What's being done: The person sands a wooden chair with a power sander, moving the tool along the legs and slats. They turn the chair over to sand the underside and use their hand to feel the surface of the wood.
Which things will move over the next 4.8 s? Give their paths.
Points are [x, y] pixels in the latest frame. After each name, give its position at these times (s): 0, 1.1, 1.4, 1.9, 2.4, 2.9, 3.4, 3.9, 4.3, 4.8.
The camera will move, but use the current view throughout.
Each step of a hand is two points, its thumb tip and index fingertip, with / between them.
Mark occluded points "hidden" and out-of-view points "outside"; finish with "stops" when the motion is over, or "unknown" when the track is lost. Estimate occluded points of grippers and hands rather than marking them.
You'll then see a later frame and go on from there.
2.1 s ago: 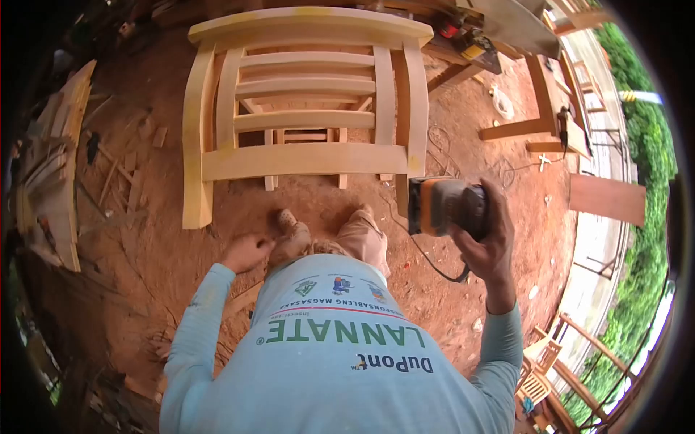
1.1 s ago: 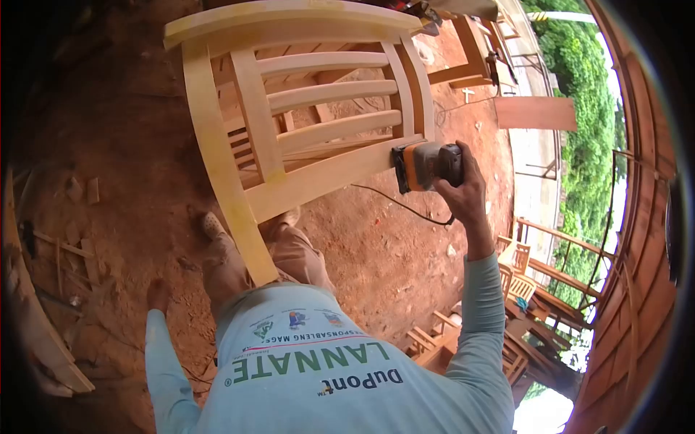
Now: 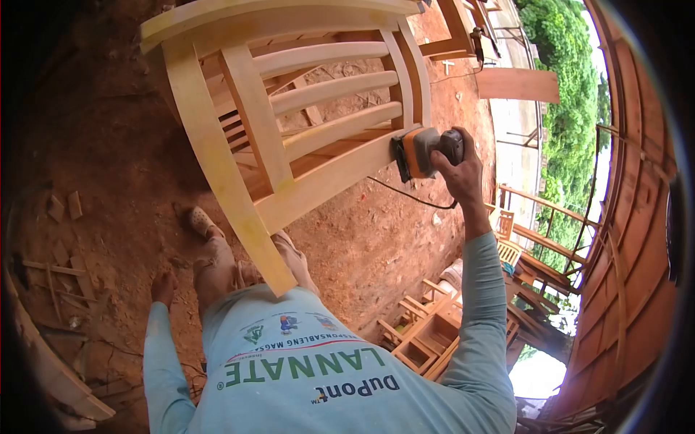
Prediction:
orange and grey power sander: [427, 152] [425, 150] [426, 151] [425, 149] [424, 138] [422, 143] [422, 142] [423, 136] [421, 91] [402, 47]
right hand: [435, 154]/[452, 130] [433, 150]/[451, 128] [433, 151]/[451, 128] [431, 149]/[450, 127] [430, 138]/[450, 116] [427, 143]/[448, 119] [428, 144]/[448, 118] [429, 138]/[450, 115] [429, 87]/[446, 64] [409, 36]/[425, 20]

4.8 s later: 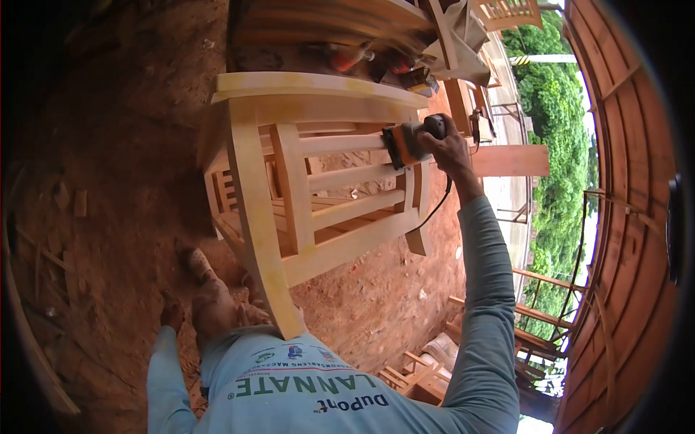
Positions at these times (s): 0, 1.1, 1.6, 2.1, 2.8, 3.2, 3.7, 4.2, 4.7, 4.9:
orange and grey power sander: [413, 142] [408, 124] [409, 121] [407, 116] [423, 147] [405, 123] [336, 118] [293, 135] [295, 125] [293, 128]
left hand: [181, 304]/[182, 310] [178, 305]/[182, 313] [174, 310]/[176, 315] [174, 315]/[177, 324] [168, 322]/[172, 327] [166, 318]/[171, 326] [162, 300]/[173, 313] [156, 299]/[169, 318] [156, 302]/[156, 306] [135, 279]/[134, 282]
right hand: [420, 134]/[434, 118] [414, 115]/[432, 100] [414, 112]/[434, 95] [412, 107]/[430, 92] [431, 141]/[438, 119] [411, 113]/[426, 99] [340, 102]/[371, 87] [289, 116]/[331, 87] [295, 105]/[332, 82] [292, 110]/[331, 94]

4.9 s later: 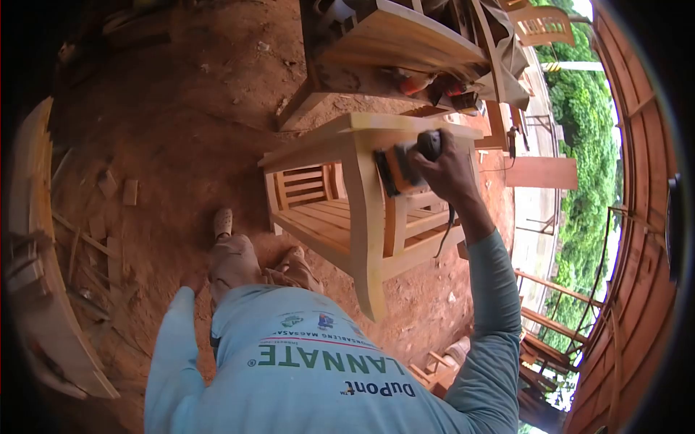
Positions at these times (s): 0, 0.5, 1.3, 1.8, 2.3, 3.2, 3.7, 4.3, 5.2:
orange and grey power sander: [406, 165] [404, 147] [409, 165] [413, 165] [417, 155] [420, 153] [414, 167] [411, 149] [389, 150]
left hand: [205, 270]/[201, 272] [191, 232]/[189, 236] [186, 225]/[183, 228] [187, 227]/[185, 228] [189, 229]/[188, 233] [190, 228]/[186, 229] [190, 227]/[186, 228] [192, 222]/[189, 225] [192, 228]/[189, 230]
right hand: [411, 153]/[432, 141] [406, 141]/[434, 125] [417, 158]/[438, 137] [420, 156]/[441, 134] [420, 152]/[443, 134] [424, 148]/[445, 133] [421, 161]/[443, 138] [417, 146]/[441, 126] [393, 146]/[424, 126]

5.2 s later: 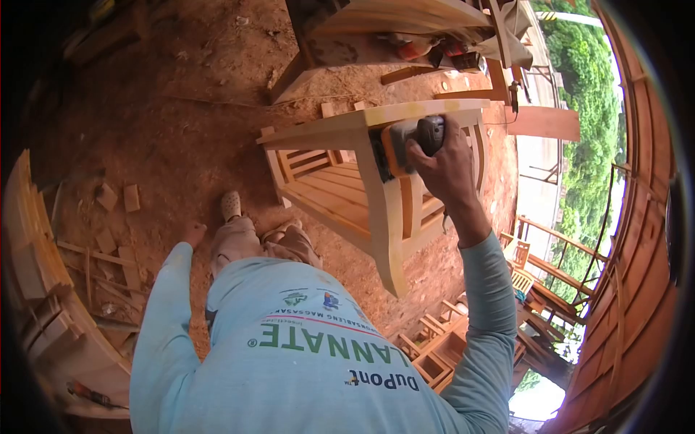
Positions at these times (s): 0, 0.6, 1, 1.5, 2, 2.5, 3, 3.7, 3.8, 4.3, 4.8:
orange and grey power sander: [406, 145] [409, 156] [413, 148] [414, 148] [408, 156] [404, 145] [403, 163] [409, 200] [410, 204] [400, 166] [412, 240]
right hand: [410, 144]/[440, 117] [417, 148]/[442, 122] [420, 142]/[444, 122] [421, 142]/[444, 122] [415, 149]/[438, 125] [408, 145]/[435, 118] [409, 156]/[435, 127] [414, 203]/[446, 173] [416, 208]/[447, 178] [407, 163]/[438, 134] [413, 244]/[450, 221]

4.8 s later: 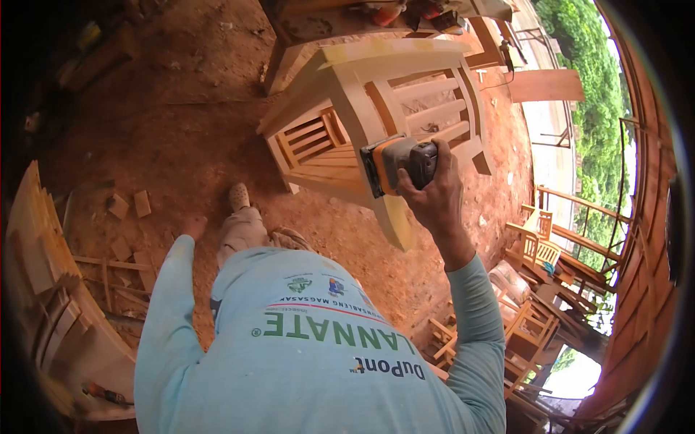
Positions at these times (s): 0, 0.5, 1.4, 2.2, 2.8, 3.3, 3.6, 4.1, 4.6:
orange and grey power sander: [399, 165] [408, 241] [429, 261] [420, 251] [415, 239] [415, 229] [416, 236] [419, 228] [417, 218]
left hand: [203, 216]/[200, 218] [220, 247]/[217, 250] [214, 250]/[211, 252] [214, 244]/[210, 249] [212, 239]/[208, 243] [212, 236]/[210, 241] stops
right hand: [401, 171]/[435, 137] [412, 240]/[435, 207] [436, 260]/[450, 229] [426, 247]/[441, 215] [421, 237]/[438, 205] [421, 227]/[441, 195] [423, 232]/[440, 199] [424, 224]/[443, 194] [422, 216]/[444, 185]

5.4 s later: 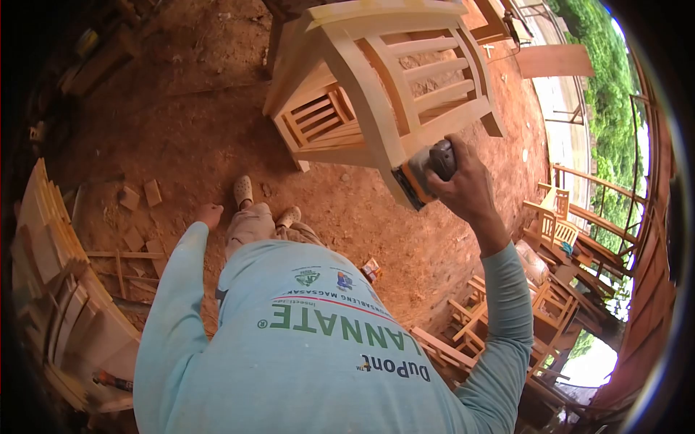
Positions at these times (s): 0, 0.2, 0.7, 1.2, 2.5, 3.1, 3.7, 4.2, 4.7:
orange and grey power sander: [425, 173] [418, 152] [420, 166] [414, 178] [407, 176] [410, 182] [429, 212] [421, 205] [416, 193]
right hand: [431, 167]/[447, 132] [425, 155]/[447, 122] [425, 165]/[443, 131] [420, 179]/[437, 141] [417, 179]/[432, 139] [416, 184]/[431, 144] [438, 209]/[448, 169] [428, 204]/[437, 163] [423, 196]/[436, 155]

